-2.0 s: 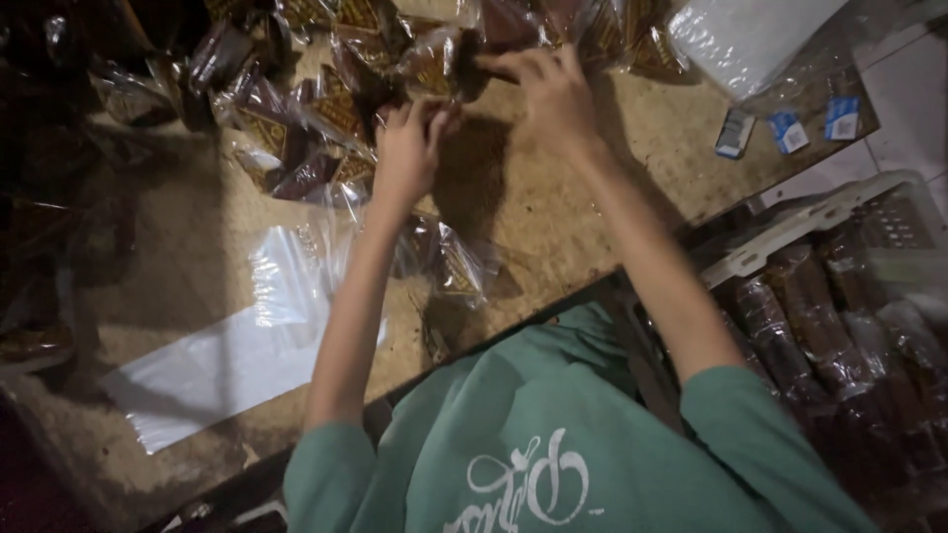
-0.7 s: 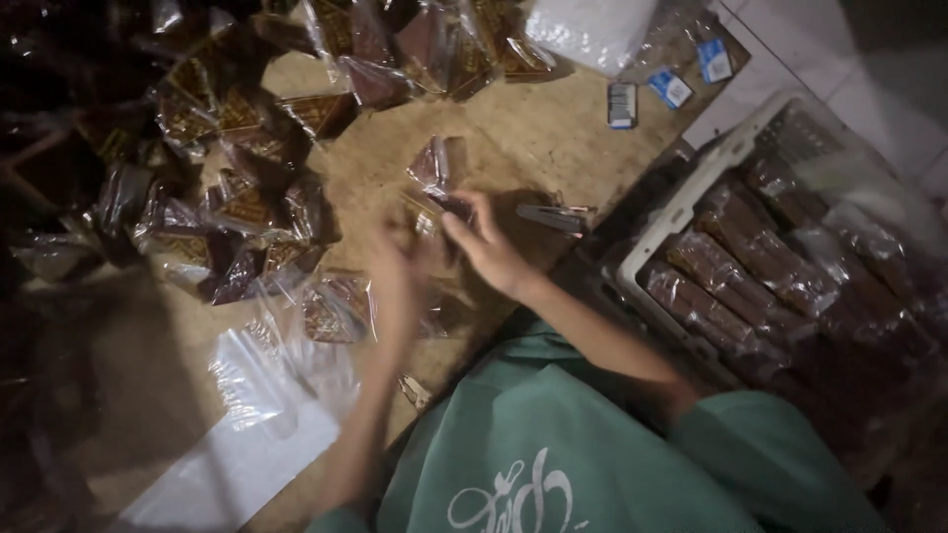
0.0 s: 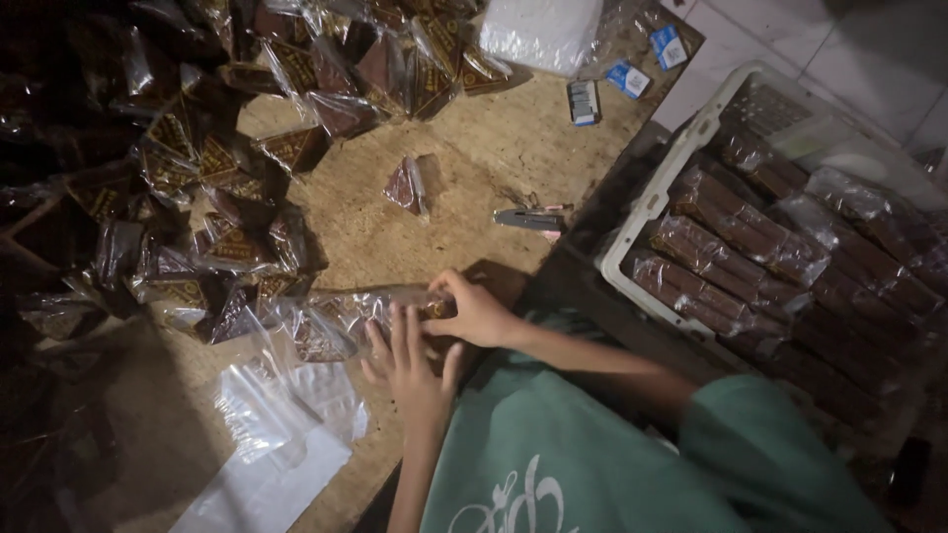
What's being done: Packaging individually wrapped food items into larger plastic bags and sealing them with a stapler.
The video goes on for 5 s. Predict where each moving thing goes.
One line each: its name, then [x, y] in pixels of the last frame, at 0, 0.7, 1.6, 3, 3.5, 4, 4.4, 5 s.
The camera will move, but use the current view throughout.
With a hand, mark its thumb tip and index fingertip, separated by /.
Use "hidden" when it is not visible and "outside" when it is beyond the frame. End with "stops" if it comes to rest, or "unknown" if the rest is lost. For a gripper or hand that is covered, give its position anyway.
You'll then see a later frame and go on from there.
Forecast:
long clear bag of snacks: [363, 321] [373, 290] [388, 276] [366, 258] [369, 262] [381, 256] [406, 285] [439, 334]
wrapped triangular brown snack: [407, 187] [407, 187] [407, 187] [445, 207] [486, 339] [466, 268] hidden hidden
left hand: [459, 345]/[411, 310] [437, 339]/[435, 328] [461, 338]/[466, 341] [445, 318]/[439, 313] [431, 315]/[432, 311] [479, 312]/[473, 307] [532, 347]/[524, 341] [480, 356]/[453, 295]
right hand: [426, 331]/[429, 291] [465, 312]/[447, 310] [383, 140]/[370, 97] [415, 241]/[409, 176] [495, 357]/[443, 337] [477, 277]/[467, 274] [473, 327]/[472, 301] [490, 280]/[469, 288]

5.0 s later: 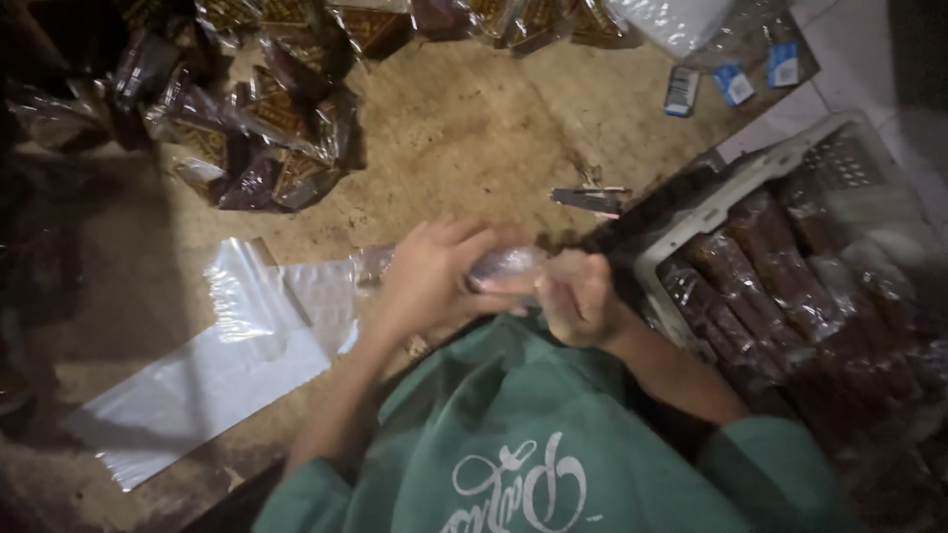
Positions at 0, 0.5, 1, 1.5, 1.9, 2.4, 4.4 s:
small metal stapler with pink tips: [588, 198] [588, 198] [588, 198] [588, 198] [588, 198] [621, 170] [515, 187]
long clear bag of snacks: [489, 269] [504, 267] [463, 296] [526, 271] [554, 253] [528, 254] hidden
left hand: [515, 305]/[513, 235] [500, 304]/[487, 256] [478, 323]/[459, 300] [550, 273]/[534, 252] [553, 266]/[547, 237] [531, 240]/[519, 234] [331, 310]/[318, 315]
right hand: [567, 229]/[529, 233] [556, 276]/[558, 252] [467, 326]/[472, 261] [536, 279]/[538, 260] [560, 196]/[538, 232] [641, 149]/[602, 157] [812, 249]/[828, 247]

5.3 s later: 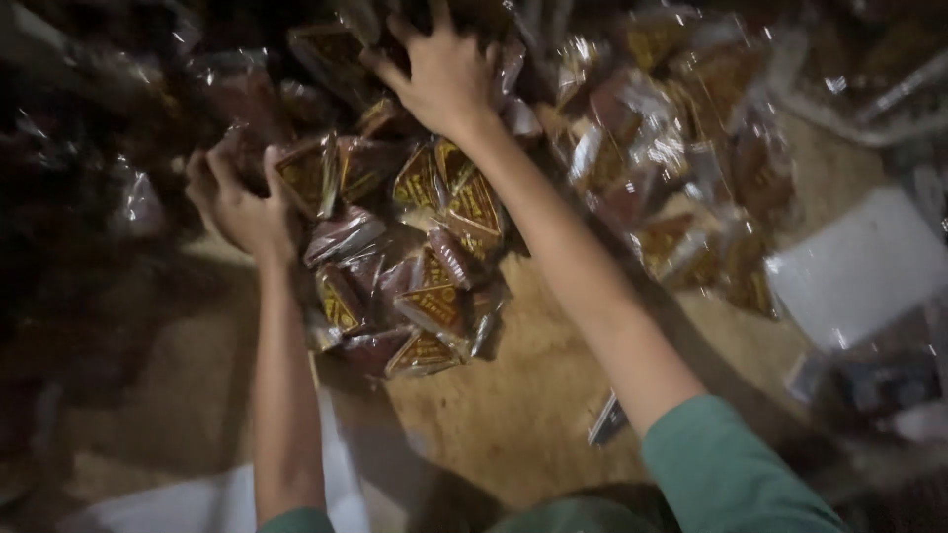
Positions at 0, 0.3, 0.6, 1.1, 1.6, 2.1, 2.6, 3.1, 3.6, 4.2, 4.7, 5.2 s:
long clear bag of snacks: hidden hidden hidden hidden [310, 449] [352, 470] [440, 482] [424, 464] [439, 448] [440, 447] [475, 463] [448, 447]
empty clear plastic bag: [320, 444] [320, 444] [320, 444] [315, 453] outside stops
heap of wrapped triangular snacks: [407, 237] [480, 291] [550, 393] [600, 423] [602, 523] stops
wrapped triangular brown snack: hidden hidden hidden [464, 451] [464, 451] [464, 451] [494, 477] [560, 459] [548, 444] [538, 463] [517, 490] hidden
wrapped triangular brown snack: hidden hidden hidden [524, 406] [580, 458] [536, 482] hidden hidden hidden hidden hidden hidden
left hand: [267, 152]/[222, 146] [395, 259]/[365, 218] [453, 364]/[420, 332] [303, 436]/[274, 435] [369, 469]/[332, 466] [375, 498]/[372, 493] [430, 510]/[422, 505] [485, 511]/[458, 496] [488, 477]/[469, 482] [479, 526]/[484, 512] [491, 531]/[490, 529] [560, 444]/[557, 429]
right hand: [365, 70]/[389, 16] [497, 172]/[505, 141] [485, 423]/[523, 373] [546, 407]/[544, 390] [581, 479]/[573, 459] [517, 502]/[529, 455] [492, 503]/[483, 475] [541, 482]/[568, 446] [543, 480]/[562, 428] [552, 518]/[543, 461] outside/[512, 491] [596, 439]/[599, 422]

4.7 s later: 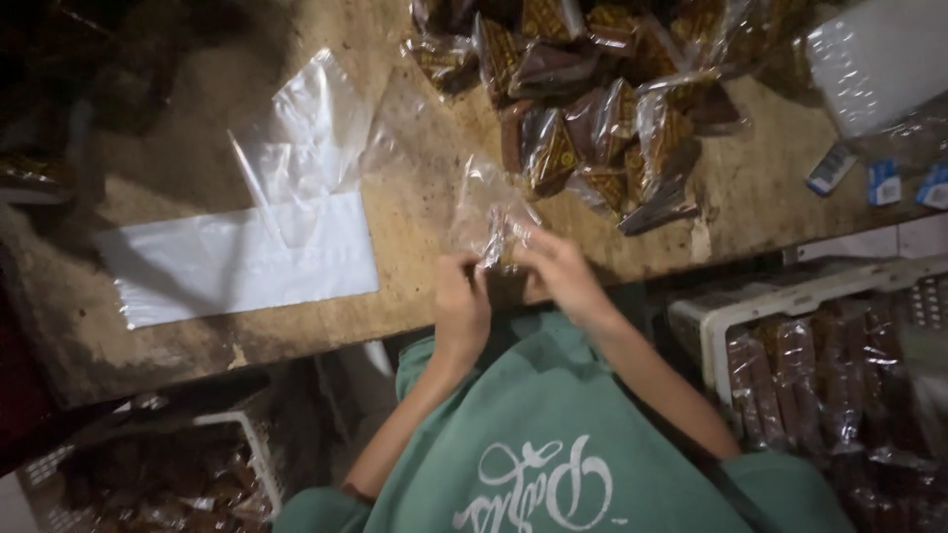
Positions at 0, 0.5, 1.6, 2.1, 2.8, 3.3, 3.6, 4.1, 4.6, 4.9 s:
long clear bag of snacks: [467, 200] [441, 183] [461, 182] [442, 167] [442, 175] [440, 176] [446, 198] [451, 216] [473, 216] [460, 213]
wrapped triangular brown snack: [550, 155] [550, 142] [526, 241] hidden hidden hidden hidden hidden hidden hidden
wrapped triangular brown snack: hidden hidden [588, 117] [588, 117] [530, 133] [548, 229] [505, 246] [498, 247] hidden hidden
wrapped triangular brown snack: hidden hidden [616, 119] [616, 119] [603, 118] [581, 157] [581, 157] [581, 157] [550, 159] [545, 194]
wrapped triangular brown snack: [514, 141] [514, 141] [514, 141] [514, 141] [514, 141] [514, 141] [514, 141] [514, 141] [508, 119] hidden
wrapped triangular brown snack: hidden hidden [664, 132] [661, 113] [653, 163] stops
left hand: [478, 267]/[477, 262] [552, 190]/[550, 168] [540, 284]/[536, 212] [463, 221]/[459, 144] [476, 229]/[482, 188] [468, 250]/[458, 237] [475, 268]/[477, 261] [500, 256]/[487, 229] [500, 147]/[474, 119] [522, 235]/[467, 172]
right hand: [502, 265]/[501, 236] [589, 190]/[593, 171] [534, 271]/[544, 217] [636, 147]/[676, 97] [513, 166]/[548, 110] [534, 259]/[545, 199] [492, 244]/[486, 227] [504, 256]/[506, 210] [538, 195]/[555, 158] [536, 222]/[551, 161]

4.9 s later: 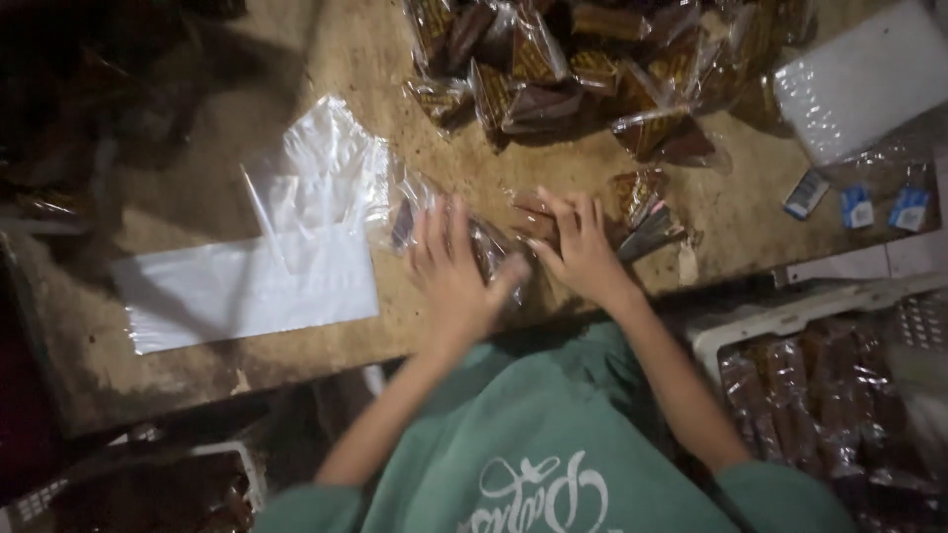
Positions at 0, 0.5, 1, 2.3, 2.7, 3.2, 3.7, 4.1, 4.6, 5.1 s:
long clear bag of snacks: [459, 237] [441, 226] [407, 183] [416, 189] [417, 175] [412, 177] [416, 165] [445, 203] [546, 267] [540, 275]
wrapped triangular brown snack: [533, 215] [511, 267] hidden hidden hidden hidden hidden hidden hidden hidden
wrapped triangular brown snack: hidden hidden hidden [532, 49] [545, 186] [487, 234] [485, 210] hidden hidden hidden
left hand: [517, 256]/[466, 198] [527, 299]/[505, 245] [430, 251]/[427, 250] [459, 254]/[465, 239] [470, 271]/[468, 235] [478, 257]/[475, 255] [516, 249]/[508, 246] [536, 298]/[529, 249] [543, 310]/[543, 257] [525, 288]/[513, 273]
right hand: [532, 245]/[544, 189] [514, 292]/[524, 231] [483, 260]/[475, 250] [502, 54]/[561, 25] [523, 206]/[568, 151] [495, 231]/[494, 218] [509, 250]/[500, 231] [549, 234]/[522, 233] [578, 287]/[640, 201] [583, 240]/[582, 275]

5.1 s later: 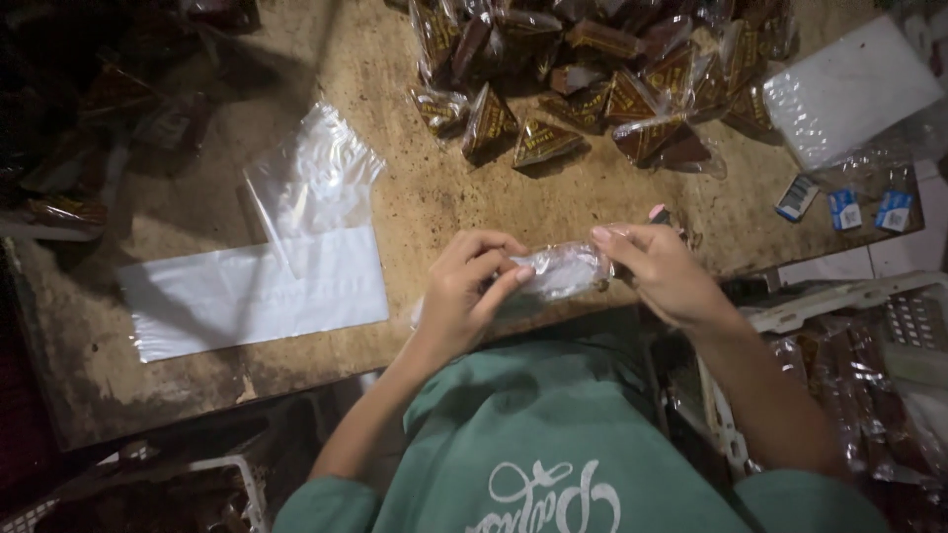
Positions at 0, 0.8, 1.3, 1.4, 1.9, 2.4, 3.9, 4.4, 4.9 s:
small metal stapler with pink tips: [661, 219] [661, 219] [661, 219] [637, 248] [762, 236] [708, 234] [646, 220] stops
long clear bag of snacks: [548, 274] [608, 274] [606, 269] [595, 270] [622, 262] [617, 240] [921, 376] hidden hidden
left hand: [538, 282]/[526, 268] [629, 274]/[623, 257] [614, 298]/[617, 256] [606, 292]/[601, 265] [622, 263]/[624, 246] [646, 281]/[660, 247] [633, 302]/[638, 268] [563, 265]/[569, 241] [524, 247]/[526, 229]
right hand: [591, 236]/[591, 270] [610, 286]/[613, 269] [641, 237]/[617, 226] [649, 256]/[632, 222] [732, 214]/[716, 208] [785, 245]/[687, 230] [883, 385]/[938, 369] [853, 359]/[866, 324] [901, 354]/[939, 366]

